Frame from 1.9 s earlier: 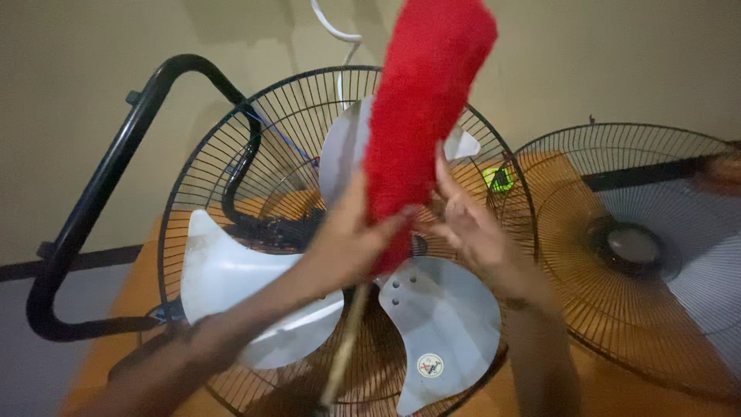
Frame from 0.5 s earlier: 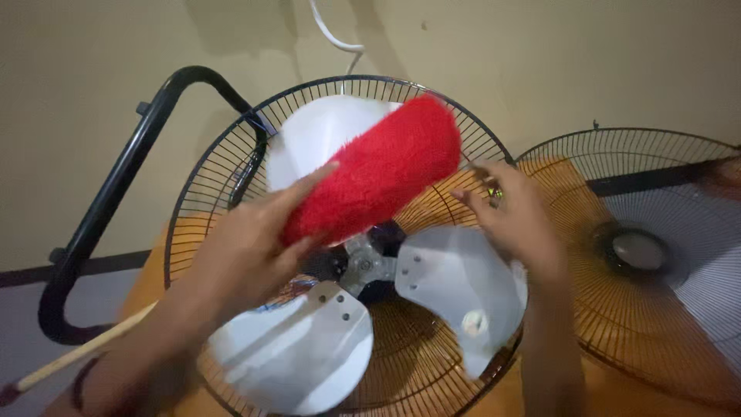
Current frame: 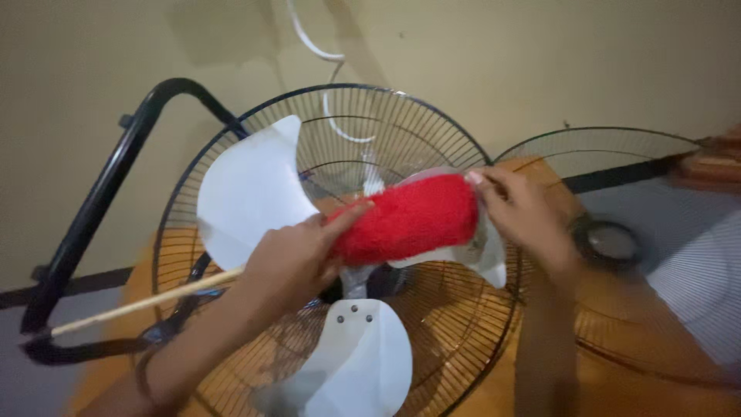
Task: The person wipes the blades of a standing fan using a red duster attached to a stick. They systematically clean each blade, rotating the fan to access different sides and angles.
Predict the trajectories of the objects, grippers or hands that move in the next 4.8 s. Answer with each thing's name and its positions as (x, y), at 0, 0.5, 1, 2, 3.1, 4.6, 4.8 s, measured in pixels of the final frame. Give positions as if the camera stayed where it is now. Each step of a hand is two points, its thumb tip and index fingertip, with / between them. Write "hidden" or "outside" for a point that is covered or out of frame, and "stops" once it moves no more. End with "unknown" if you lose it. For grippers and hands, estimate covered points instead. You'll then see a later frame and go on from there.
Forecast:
red duster on a stick: (365, 232) (386, 168) (447, 179) (404, 206) (380, 175) (369, 177) (439, 178)
white three-blade fan rotor: (357, 273) (366, 267) (355, 262) (358, 261) (348, 263) (361, 258) (350, 256)
left hand: (341, 261)/(367, 198) (376, 171)/(370, 142) (387, 149)/(379, 117) (346, 146)/(341, 126) (375, 234)/(363, 169) (354, 211)/(342, 146) (417, 284)/(403, 211)
right hand: (476, 178)/(473, 172) (453, 208)/(451, 183) (434, 206)/(469, 143) (418, 242)/(417, 182) (419, 227)/(410, 171) (464, 191)/(464, 178) (431, 213)/(426, 187)

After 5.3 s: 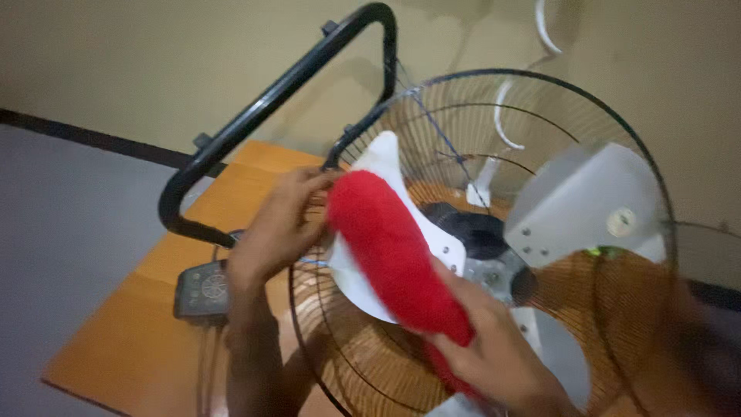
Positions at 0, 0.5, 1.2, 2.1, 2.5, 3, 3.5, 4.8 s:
red duster on a stick: (411, 284) (442, 216) (422, 222) (535, 204) (513, 191) (505, 211) (403, 143) (402, 252)
white three-blade fan rotor: (492, 278) (481, 280) (481, 279) (481, 269) (458, 266) (463, 266) (480, 252) (472, 264)
left hand: (335, 213)/(342, 169) (347, 186)/(350, 162) (341, 186)/(348, 161) (511, 243)/(557, 155) (492, 232)/(555, 181) (475, 234)/(534, 195) (383, 167)/(381, 186) (341, 167)/(333, 148)
right hand: (430, 325)/(437, 249) (452, 272)/(451, 202) (433, 278)/(440, 203) (659, 227)/(639, 200) (654, 212)/(634, 201) (674, 228)/(663, 224) (492, 251)/(507, 207) (438, 308)/(432, 235)

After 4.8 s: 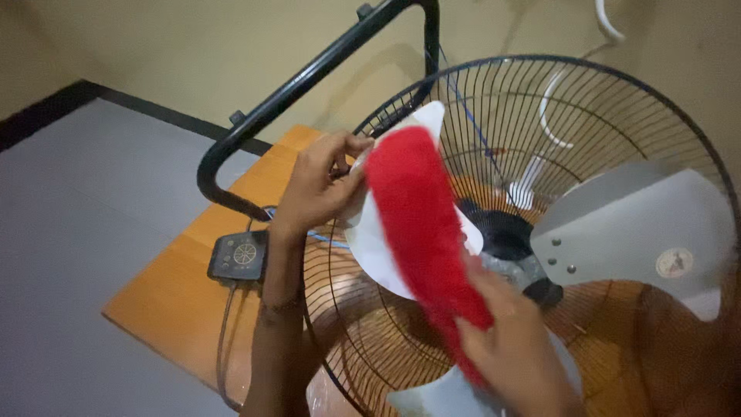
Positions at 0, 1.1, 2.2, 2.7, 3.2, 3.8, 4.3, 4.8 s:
red duster on a stick: (431, 255) (454, 238) (585, 213) outside outside outside outside outside
left hand: (375, 164)/(369, 145) (383, 171)/(382, 128) (504, 267)/(549, 179) (723, 352)/(731, 255) outside outside outside outside
right hand: (463, 316)/(463, 241) (457, 289)/(480, 237) outside outside outside outside outside unknown

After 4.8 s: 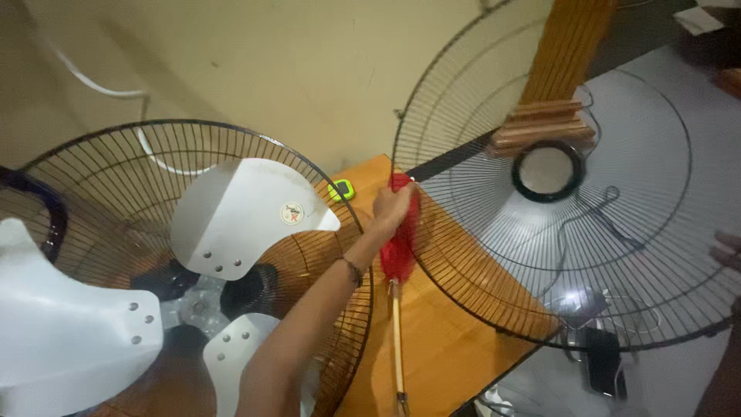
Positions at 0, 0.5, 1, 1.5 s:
black wire front fan grille: (548, 171) (465, 149) (367, 178) (347, 206)
left hand: (415, 186)/(399, 195) (536, 297)/(517, 226) (401, 387)/(402, 358) outside/(304, 415)
right hand: (701, 134)/(704, 120) (633, 85)/(649, 51) (430, 110)/(411, 109) (427, 144)/(421, 141)

